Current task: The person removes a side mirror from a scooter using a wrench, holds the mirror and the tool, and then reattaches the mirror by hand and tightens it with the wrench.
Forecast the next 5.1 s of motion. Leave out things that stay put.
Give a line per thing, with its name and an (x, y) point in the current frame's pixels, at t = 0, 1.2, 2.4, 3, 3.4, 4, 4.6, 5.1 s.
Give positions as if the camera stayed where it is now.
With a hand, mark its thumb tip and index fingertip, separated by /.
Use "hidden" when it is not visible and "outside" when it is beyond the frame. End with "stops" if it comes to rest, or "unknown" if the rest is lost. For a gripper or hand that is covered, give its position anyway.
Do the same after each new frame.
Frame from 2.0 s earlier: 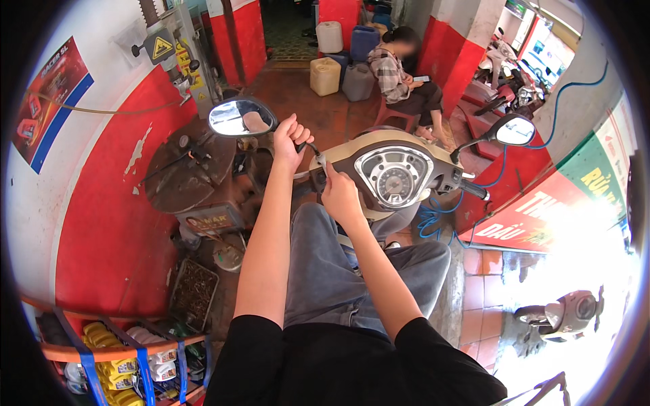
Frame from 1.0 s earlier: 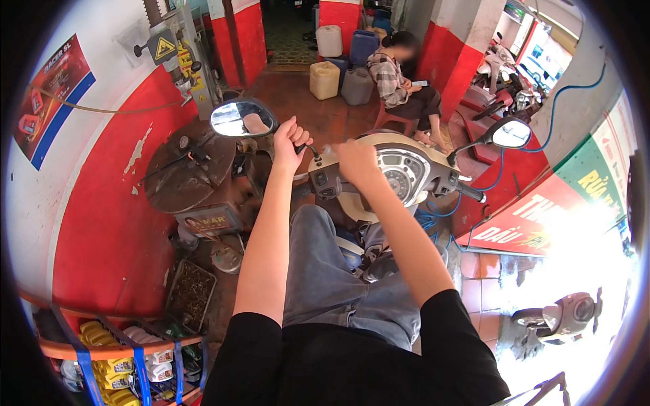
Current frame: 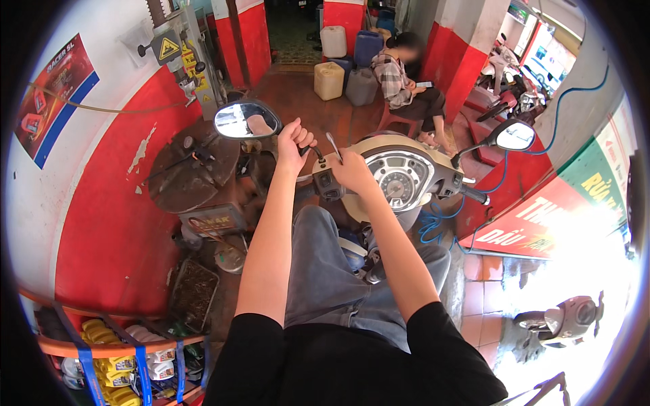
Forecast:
silver combination wrench: (336, 150) (326, 173) (316, 175) (336, 179) (340, 174) (340, 169) stops
right hand: (331, 161)/(338, 161) (319, 184)/(326, 165) (307, 184)/(325, 161) (344, 192)/(341, 174) (345, 174)/(341, 170) (347, 163)/(345, 179) (349, 161)/(352, 147) (346, 163)/(344, 163)

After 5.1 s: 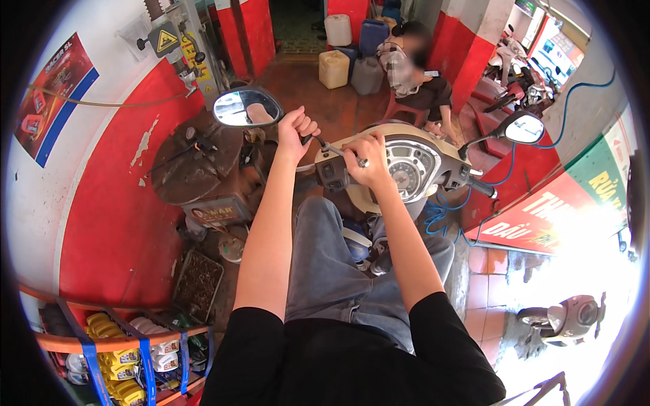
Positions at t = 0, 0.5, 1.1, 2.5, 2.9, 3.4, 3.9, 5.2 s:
silver combination wrench: (344, 155) (354, 158) (346, 159) (326, 162) (332, 163) (327, 157) (327, 156) (324, 152)
right hand: (349, 153)/(347, 153) (348, 140)/(346, 150) (367, 157)/(355, 165) (331, 175)/(324, 165) (339, 176)/(338, 157) (329, 189)/(336, 159) (332, 183)/(334, 158) (327, 170)/(328, 171)

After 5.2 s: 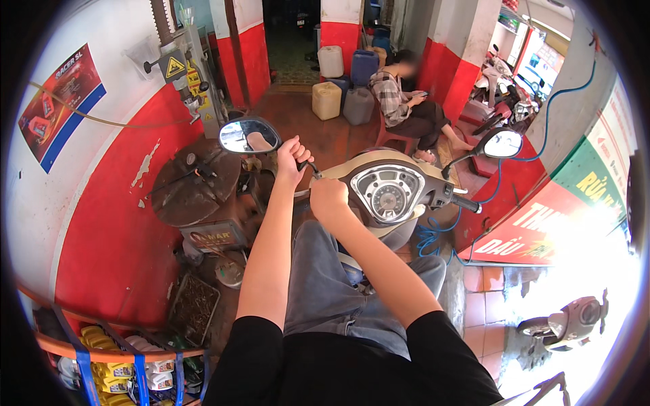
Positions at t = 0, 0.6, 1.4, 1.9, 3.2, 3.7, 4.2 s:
silver combination wrench: (318, 178) (317, 177) (319, 178) (379, 156) (389, 141) stops
left hand: (297, 137)/(289, 154) (289, 125)/(283, 142) (292, 129)/(284, 141) (214, 139)/(225, 132) (292, 160)/(296, 148) (295, 159)/(301, 155) (312, 170)/(316, 170)
right hand: (321, 195)/(322, 196) (318, 194)/(317, 192) (317, 199)/(318, 195) (386, 162)/(395, 165) (395, 147)/(401, 154) stops

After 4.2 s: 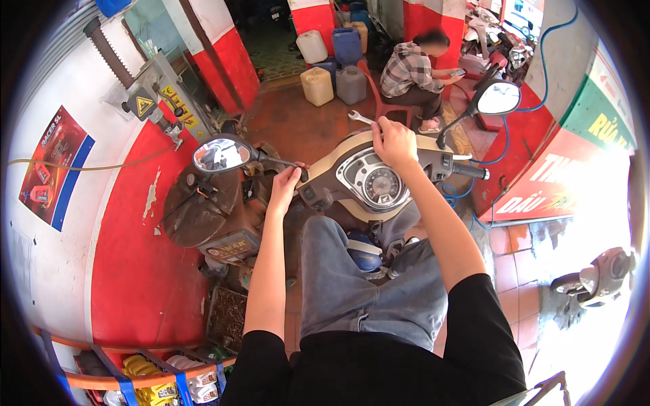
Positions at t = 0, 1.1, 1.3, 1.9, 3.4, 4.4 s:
silver combination wrench: (368, 121) (398, 152) (384, 143) (316, 189) (372, 165) (410, 258)
left hand: (299, 168)/(305, 167) (293, 170)/(294, 180) (293, 168)/(296, 177) (297, 166)/(303, 174) (296, 169)/(297, 176) (412, 244)/(413, 244)
right hand: (376, 126)/(385, 133) (366, 185)/(413, 211) (364, 183)/(408, 207) (387, 369)/(333, 242) (373, 151)/(382, 158) (408, 263)/(411, 262)

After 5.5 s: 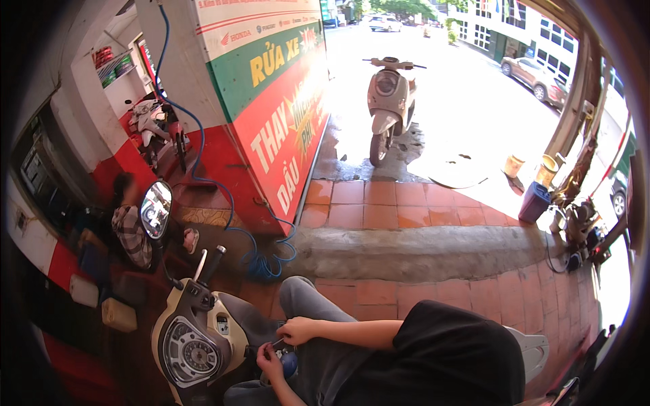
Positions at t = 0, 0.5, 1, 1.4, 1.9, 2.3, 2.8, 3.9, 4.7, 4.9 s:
silver combination wrench: (277, 342) (279, 345) (281, 344) (281, 344) (281, 344) (284, 344) (274, 334) (231, 278) (218, 270) (217, 269)
left hand: (268, 345)/(270, 344) (269, 344)/(270, 345) (269, 343)/(273, 345) (269, 342)/(273, 345) (269, 342)/(272, 344) (269, 343)/(272, 345) (239, 384)/(234, 384) outside/(183, 405) stops
right hand: (287, 340)/(285, 339) (289, 340)/(286, 340) (291, 340)/(286, 339) (293, 341)/(288, 339) (293, 341)/(287, 339) (293, 343)/(286, 341) (281, 338)/(279, 330) (217, 276)/(227, 272) (213, 276)/(219, 272) (211, 276)/(217, 271)

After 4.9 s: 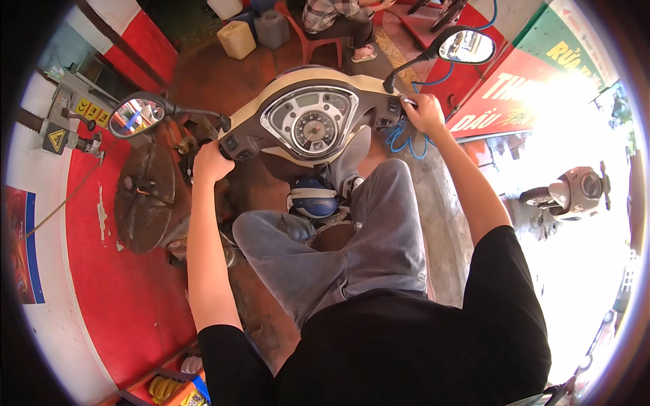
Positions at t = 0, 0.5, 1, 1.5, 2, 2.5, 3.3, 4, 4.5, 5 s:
left hand: (230, 159)/(225, 148) (232, 159)/(225, 148) (230, 161)/(227, 151) (229, 161)/(227, 150) (230, 160)/(226, 150) (230, 161)/(226, 150) (231, 160)/(228, 149) (231, 160)/(228, 150) (230, 160)/(227, 146) (242, 160)/(223, 133)
right hand: (402, 100)/(407, 103) (396, 99)/(412, 110) (396, 124)/(406, 114) (401, 121)/(406, 115) stops

